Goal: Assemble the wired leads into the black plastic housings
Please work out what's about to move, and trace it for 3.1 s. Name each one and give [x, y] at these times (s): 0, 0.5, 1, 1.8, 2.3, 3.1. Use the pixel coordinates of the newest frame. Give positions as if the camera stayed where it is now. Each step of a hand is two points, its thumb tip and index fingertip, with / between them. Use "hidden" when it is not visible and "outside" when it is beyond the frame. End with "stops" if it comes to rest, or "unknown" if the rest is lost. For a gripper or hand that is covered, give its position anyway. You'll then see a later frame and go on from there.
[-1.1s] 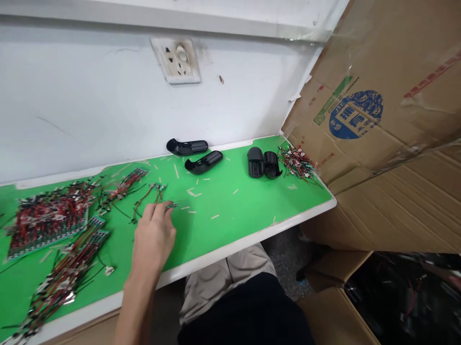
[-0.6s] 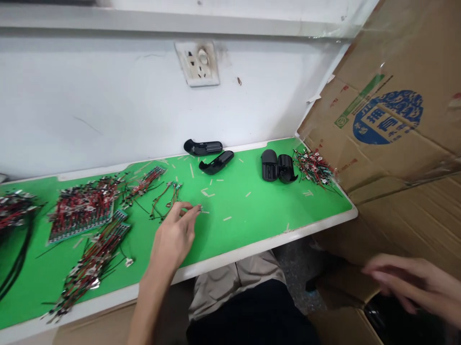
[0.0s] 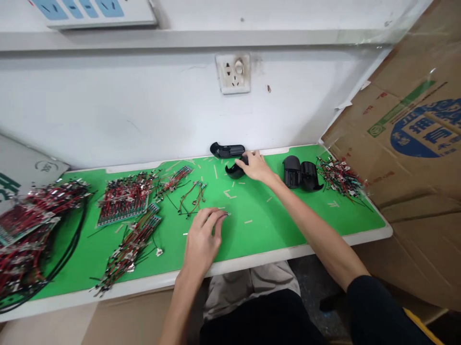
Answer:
black plastic housing: [237, 168] [238, 207] [239, 206] [245, 208] stops
left hand: [223, 219]/[228, 216] [221, 220]/[224, 219] [233, 219]/[237, 219] [242, 220]/[246, 218] [242, 219]/[247, 216] [245, 216]/[246, 202]
right hand: [237, 162]/[244, 156] [242, 187]/[236, 171] [251, 225]/[258, 219] [244, 221]/[247, 199] stops

